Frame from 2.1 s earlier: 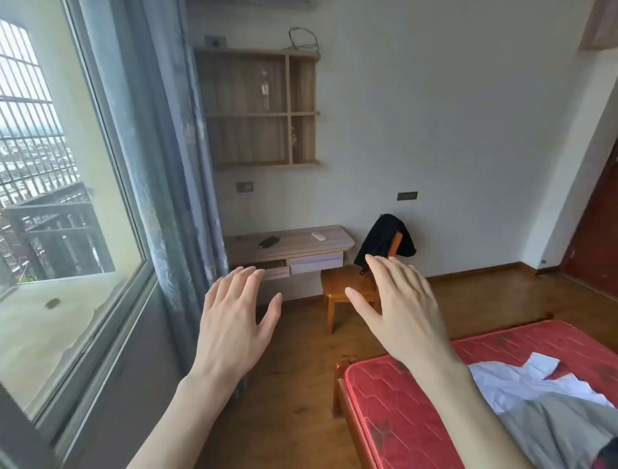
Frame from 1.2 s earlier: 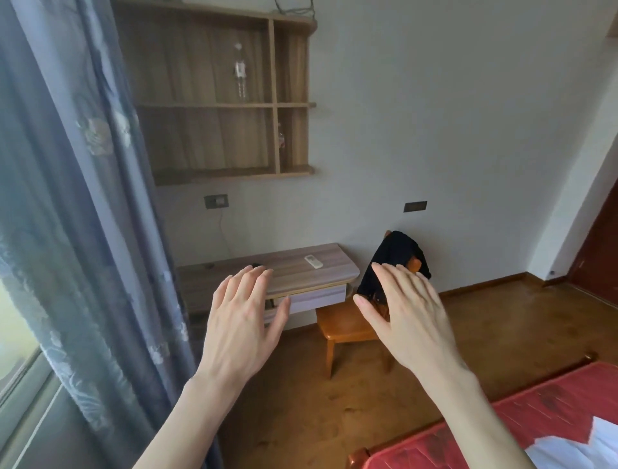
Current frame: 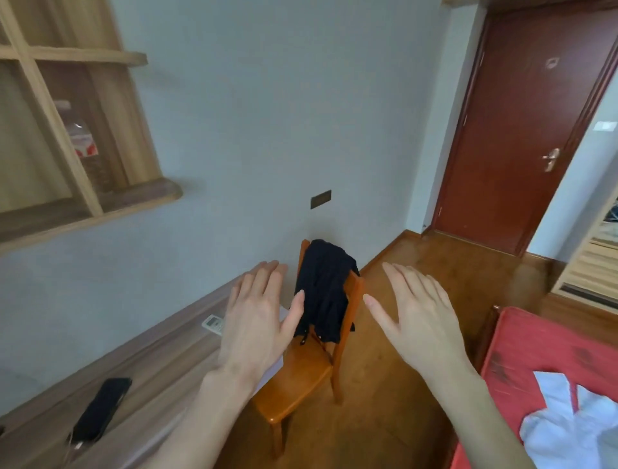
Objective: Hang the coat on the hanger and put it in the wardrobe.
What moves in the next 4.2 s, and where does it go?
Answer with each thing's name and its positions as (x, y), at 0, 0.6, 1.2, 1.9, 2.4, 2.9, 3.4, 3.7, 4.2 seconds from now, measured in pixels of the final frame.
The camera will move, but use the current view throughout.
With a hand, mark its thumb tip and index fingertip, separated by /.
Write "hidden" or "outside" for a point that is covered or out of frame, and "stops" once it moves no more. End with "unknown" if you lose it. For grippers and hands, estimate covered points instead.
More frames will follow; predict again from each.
left hand: (298, 292)/(283, 273) (376, 219)/(370, 211) (426, 197)/(425, 191) (492, 179)/(486, 177) (507, 170)/(501, 167) (520, 154)/(518, 151) (564, 155)/(564, 154) (595, 154)/(598, 149) outside
right hand: (370, 296)/(388, 272) (429, 232)/(451, 221) (465, 205)/(489, 200) (524, 186)/(543, 183) (535, 174)/(551, 172) (550, 162)/(562, 157) (583, 160)/(601, 160) (612, 154)/outside outside

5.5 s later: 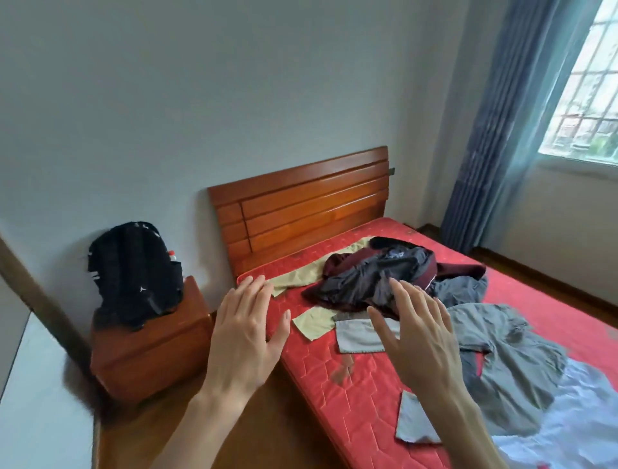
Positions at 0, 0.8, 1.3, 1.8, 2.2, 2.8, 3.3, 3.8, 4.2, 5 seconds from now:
maroon coat with black lining: (375, 276) (375, 276) (375, 276) (375, 276) (375, 276) (375, 276) (375, 276) (375, 276) (377, 261) (366, 271)
left hand: (288, 310)/(271, 285) (324, 218)/(321, 211) (325, 199)/(325, 194) (348, 195)/(349, 191) (355, 190)/(354, 186) (366, 214)/(366, 212) (370, 246)/(370, 242) (361, 267)/(361, 259) (359, 267)/(360, 263) (349, 285)/(348, 284)
right hand: (374, 309)/(394, 283) (370, 222)/(393, 211) (363, 203)/(384, 199) (378, 198)/(397, 197) (384, 193)/(400, 191) (398, 222)/(412, 220) (396, 260)/(409, 258) (401, 285)/(416, 278) (407, 295)/(412, 287) (377, 311)/(385, 303)

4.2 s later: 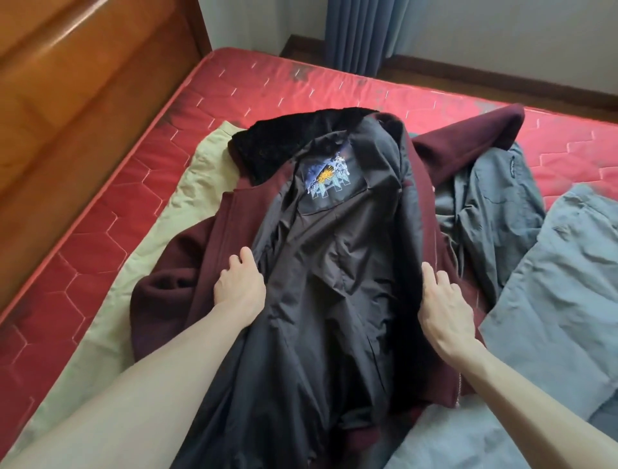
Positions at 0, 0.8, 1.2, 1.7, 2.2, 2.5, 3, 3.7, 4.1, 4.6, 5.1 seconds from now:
maroon coat with black lining: (328, 280) (333, 371) (341, 372) (345, 348) (336, 330) (334, 330) (328, 340) outside hidden hidden hidden
left hand: (252, 274)/(245, 257) (271, 418)/(265, 403) (293, 365)/(277, 326) (291, 324)/(307, 272) (265, 270)/(273, 248) (275, 248)/(270, 242) (296, 292)/(282, 283) (311, 315)/(348, 299) unknown
right hand: (435, 305)/(429, 266) outside/(432, 423) (412, 376)/(439, 343) (379, 297)/(391, 254) (388, 278)/(388, 241) (370, 263)/(380, 225) (363, 218)/(356, 202) (547, 298)/(547, 272) unknown

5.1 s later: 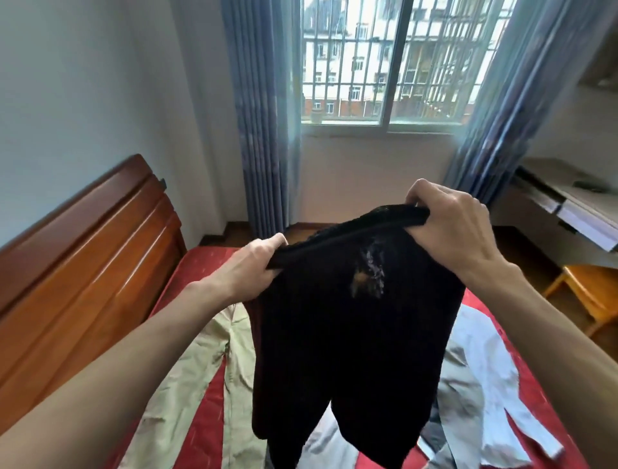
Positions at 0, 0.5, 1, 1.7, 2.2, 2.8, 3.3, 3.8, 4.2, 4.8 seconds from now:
maroon coat with black lining: (352, 334) (364, 364) (395, 406) outside hidden hidden hidden hidden hidden hidden
left hand: (282, 269)/(287, 260) (311, 248)/(291, 252) (380, 251)/(374, 243) outside unknown
right hand: (406, 219)/(414, 211) (418, 260)/(438, 246) (548, 288)/(555, 283) unknown

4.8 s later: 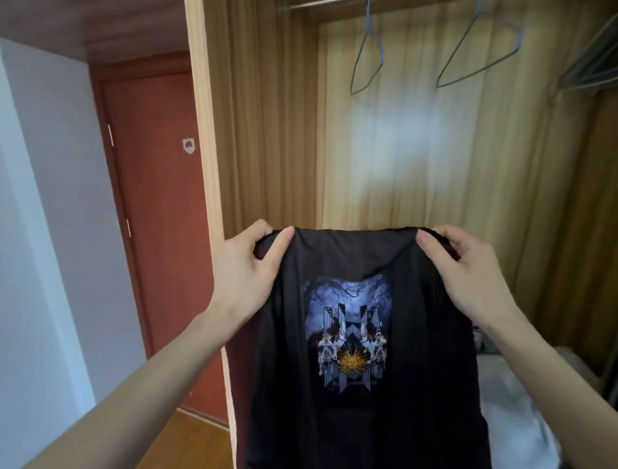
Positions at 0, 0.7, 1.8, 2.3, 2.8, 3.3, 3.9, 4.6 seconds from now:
maroon coat with black lining: (357, 363) (354, 211) (309, 167) (311, 175) (310, 230) (314, 268) (334, 299) (310, 316)
blue wire hanger: (367, 62) (367, 62) (363, 63) (357, 73) (383, 159) (405, 223) (369, 284) (359, 284)
left hand: (287, 230)/(266, 256) (303, 92)/(285, 119) (319, 94)/(304, 111) (320, 112)/(306, 127) (313, 151)/(300, 167) (318, 173)/(304, 188) (358, 215)/(341, 225) (341, 246)/(317, 254)
right hand: (423, 231)/(414, 239) (410, 94)/(424, 127) (367, 49)/(370, 50) (356, 52)/(362, 56) (378, 117)/(376, 135) (387, 192)/(390, 203) (345, 244)/(348, 255) (354, 222)/(349, 239)

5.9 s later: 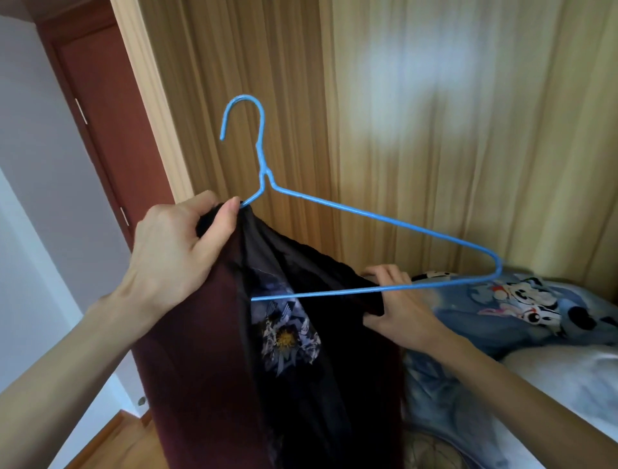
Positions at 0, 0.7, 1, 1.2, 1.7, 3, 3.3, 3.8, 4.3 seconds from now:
maroon coat with black lining: (275, 358) (297, 368) (329, 364) (340, 360) (359, 372) (400, 376) (400, 387) (433, 361) (434, 314)
blue wire hanger: (280, 247) (272, 284) (297, 270) (331, 259) (361, 265) (379, 267) (398, 278) (417, 240) (409, 182)
left hand: (234, 202)/(203, 236) (244, 253)/(212, 272) (265, 242)/(234, 267) (297, 230)/(268, 248) (321, 227)/(292, 242) (378, 221)/(366, 255) (407, 227)/(383, 260) (415, 194)/(364, 225) (397, 123)/(369, 163)
right hand: (365, 317)/(362, 277) (439, 250)/(440, 244) (428, 226)/(419, 215) (390, 229)/(386, 218) (401, 246)/(419, 242) (485, 281)/(469, 256) (444, 257)/(467, 282) (470, 201)/(483, 221) (523, 145)/(543, 161)

